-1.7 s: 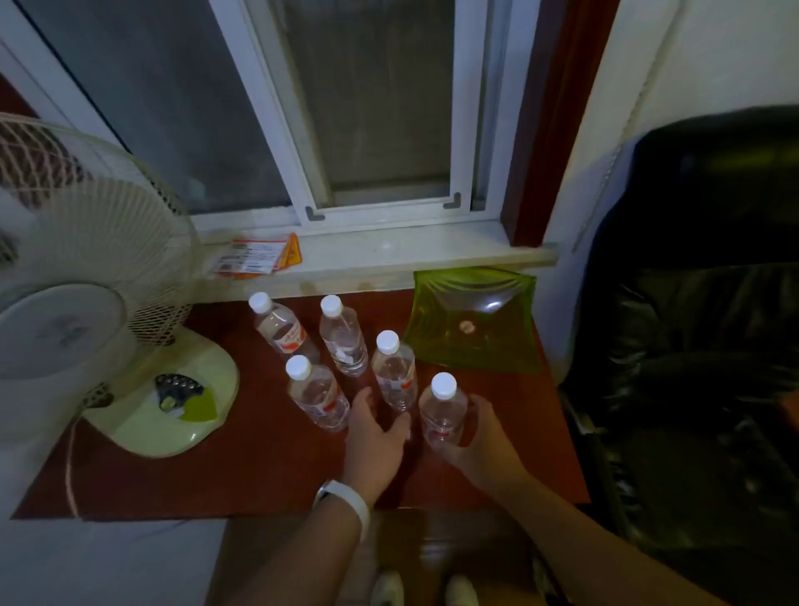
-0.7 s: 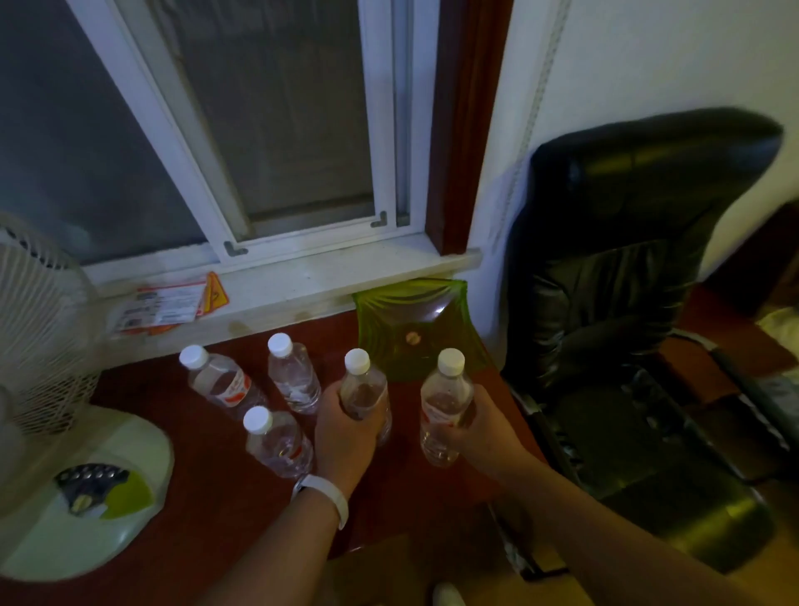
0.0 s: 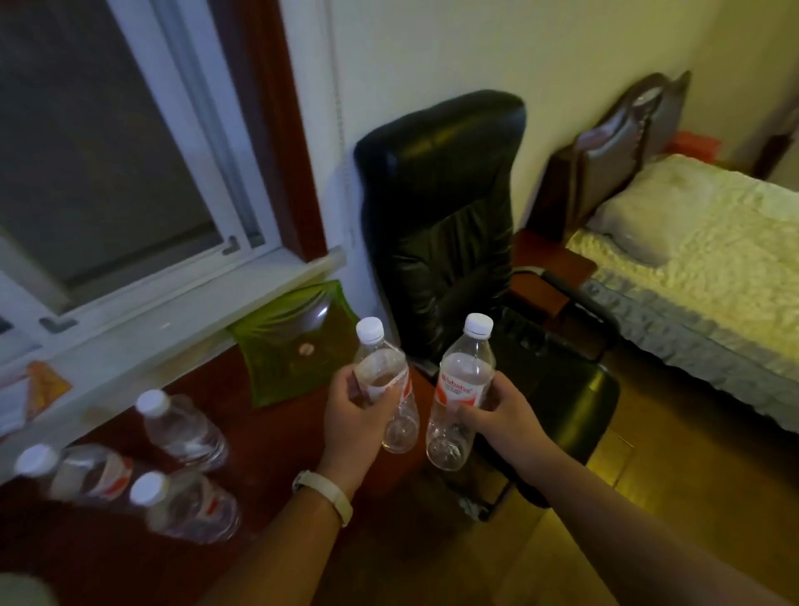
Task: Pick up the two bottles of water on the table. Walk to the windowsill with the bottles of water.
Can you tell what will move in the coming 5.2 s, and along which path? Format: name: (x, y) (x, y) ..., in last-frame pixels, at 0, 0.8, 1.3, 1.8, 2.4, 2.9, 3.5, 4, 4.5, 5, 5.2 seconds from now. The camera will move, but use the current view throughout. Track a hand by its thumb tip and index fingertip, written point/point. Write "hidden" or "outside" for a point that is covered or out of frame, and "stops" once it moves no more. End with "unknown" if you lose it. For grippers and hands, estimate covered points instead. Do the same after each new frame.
clear water bottle with red label: (385, 385) outside outside outside outside outside outside outside outside outside outside
clear water bottle with red label: (461, 394) outside outside outside outside outside outside outside outside outside outside
left hand: (396, 390)/(372, 366) outside outside outside outside outside outside outside outside outside outside
right hand: (449, 405)/(463, 372) outside outside outside outside outside outside outside unknown

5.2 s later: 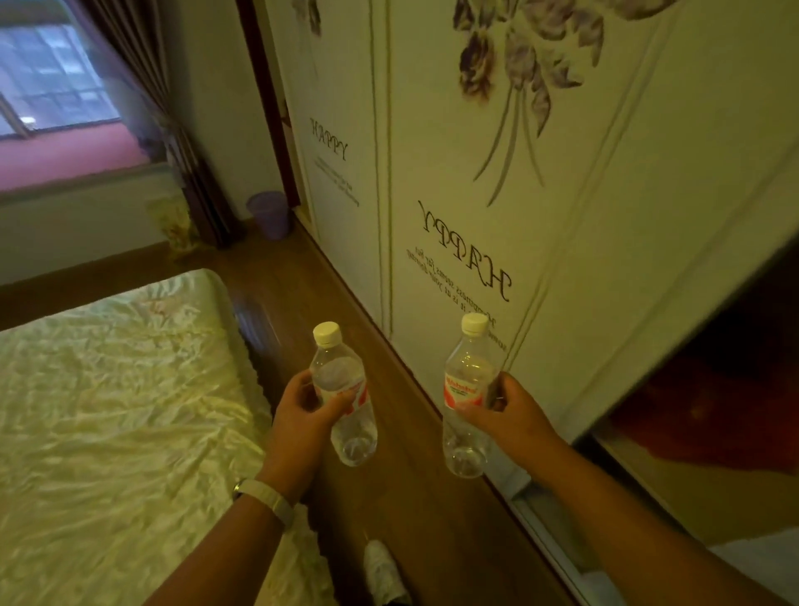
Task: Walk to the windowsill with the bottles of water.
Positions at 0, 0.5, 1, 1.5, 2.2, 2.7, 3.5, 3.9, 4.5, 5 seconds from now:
clear water bottle with red label: (343, 395) (257, 279) (215, 220) (206, 163) (167, 122) (145, 100) (92, 81) (31, 85) outside outside
clear water bottle with red label: (469, 396) (352, 272) (292, 213) (270, 161) (219, 116) (194, 99) (133, 85) (77, 84) outside outside
left hand: (353, 391)/(330, 367) (262, 275)/(245, 264) (220, 220)/(204, 212) (208, 161)/(192, 158) (169, 121)/(159, 118) (149, 100)/(137, 100) (94, 83)/(79, 82) (34, 82)/(19, 89) outside outside
right hand: (456, 406)/(469, 377) (344, 282)/(355, 264) (282, 218)/(291, 208) (264, 164)/(270, 158) (213, 120)/(220, 116) (190, 105)/(193, 97) (130, 86)/(128, 84) (74, 86)/(73, 83) outside outside

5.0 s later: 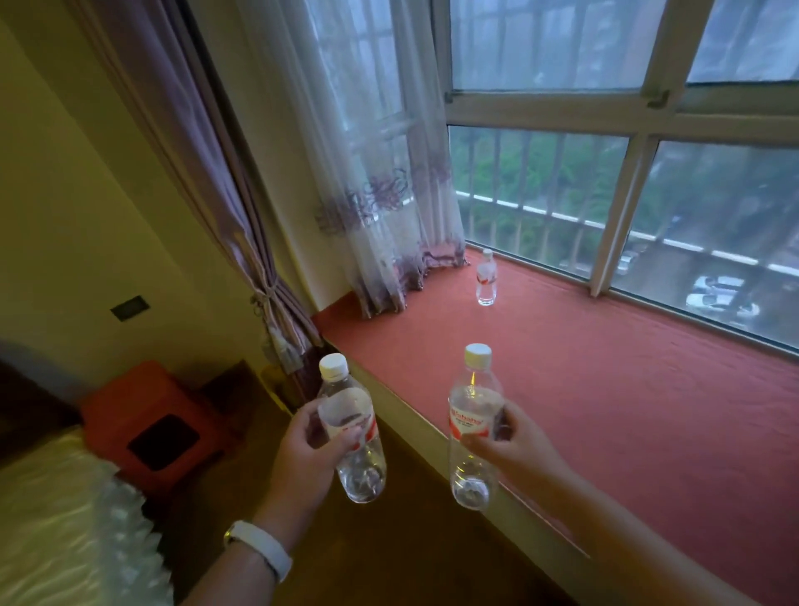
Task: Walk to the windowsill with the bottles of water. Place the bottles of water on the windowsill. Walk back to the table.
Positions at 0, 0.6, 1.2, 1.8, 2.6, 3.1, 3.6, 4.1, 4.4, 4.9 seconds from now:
clear water bottle with red label: (350, 427) (396, 318) (430, 260) (476, 263) (505, 295) stops
clear water bottle with red label: (474, 425) (486, 322) (477, 274) (514, 281) (532, 309) (525, 311) stops
left hand: (361, 432)/(345, 403) (403, 318)/(392, 305) (431, 263)/(428, 249) (482, 266)/(477, 256) (507, 301)/(504, 285) (502, 302)/(500, 288) (488, 276)/(488, 266) (470, 254)/(481, 249) (484, 281)/(499, 273) (579, 470)/(627, 459)
right hand: (462, 443)/(470, 412) (472, 327)/(485, 315) (463, 274)/(477, 269) (502, 284)/(516, 276) (517, 309)/(535, 305) (511, 308)/(530, 307) (518, 294)/(537, 295) (512, 283)/(532, 284) (526, 308)/(550, 310) (619, 575)/(686, 602)

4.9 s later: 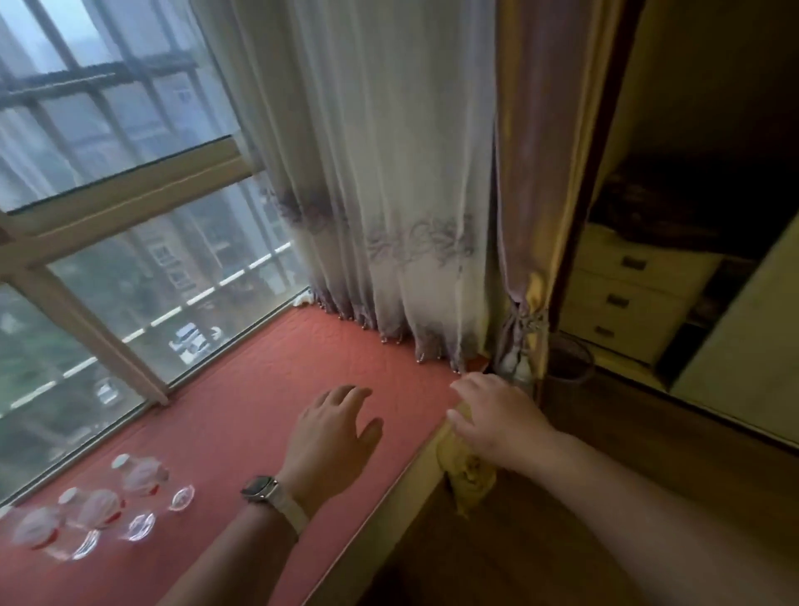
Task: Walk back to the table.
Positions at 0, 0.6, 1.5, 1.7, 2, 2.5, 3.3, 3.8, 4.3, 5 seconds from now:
left hand: (381, 412)/(373, 381) (666, 353)/(644, 337) outside outside outside outside outside unknown
right hand: (446, 404)/(450, 378) (758, 390)/(761, 374) outside outside outside outside unknown

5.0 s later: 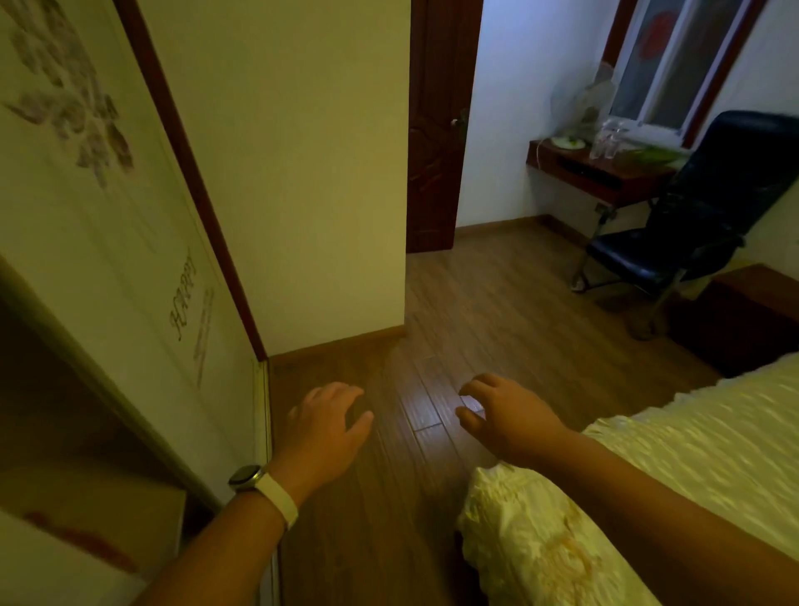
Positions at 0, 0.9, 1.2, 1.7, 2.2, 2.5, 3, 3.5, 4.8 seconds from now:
left hand: (370, 407)/(362, 384) (396, 245)/(394, 238) (418, 231)/(418, 227) (455, 183)/(454, 189) (490, 168)/(488, 174) (514, 156)/(513, 154) (525, 149)/(525, 153) (533, 132)/(535, 133) (585, 119)/(588, 117)
right hand: (453, 408)/(454, 386) (442, 246)/(444, 244) (457, 231)/(462, 231) (483, 189)/(489, 189) (516, 180)/(520, 182) (545, 162)/(548, 166) (548, 155)/(551, 157) (550, 133)/(555, 134) (600, 123)/(604, 125)

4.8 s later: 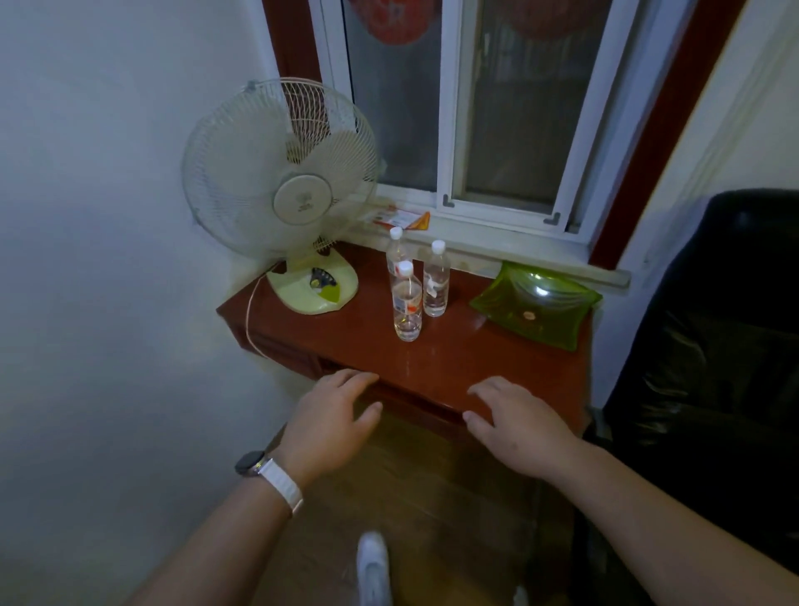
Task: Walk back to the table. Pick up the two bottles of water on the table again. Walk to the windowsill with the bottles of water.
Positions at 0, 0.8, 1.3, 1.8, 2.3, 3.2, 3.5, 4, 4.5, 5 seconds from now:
clear water bottle with red and white label: (407, 304) (407, 304) (407, 304) (406, 300) (402, 288) (411, 250) (457, 262) (570, 334) outside hidden
clear water bottle with torn white label: (436, 280) (436, 280) (436, 280) (436, 277) (444, 278) (473, 265) (511, 291) (626, 411) outside hidden
left hand: (382, 399)/(379, 366) (395, 309)/(385, 299) (422, 309)/(403, 294) (419, 311)/(404, 299) (413, 298)/(401, 285) (413, 260)/(415, 246) (454, 277)/(462, 257) (559, 354)/(582, 328) outside unknown
right hand: (460, 407)/(462, 382) (441, 291)/(453, 285) (428, 284)/(452, 273) (430, 284)/(439, 268) (438, 282)/(444, 269) (452, 266)/(467, 254) (488, 291)/(508, 278) (590, 398)/(634, 392) outside unknown

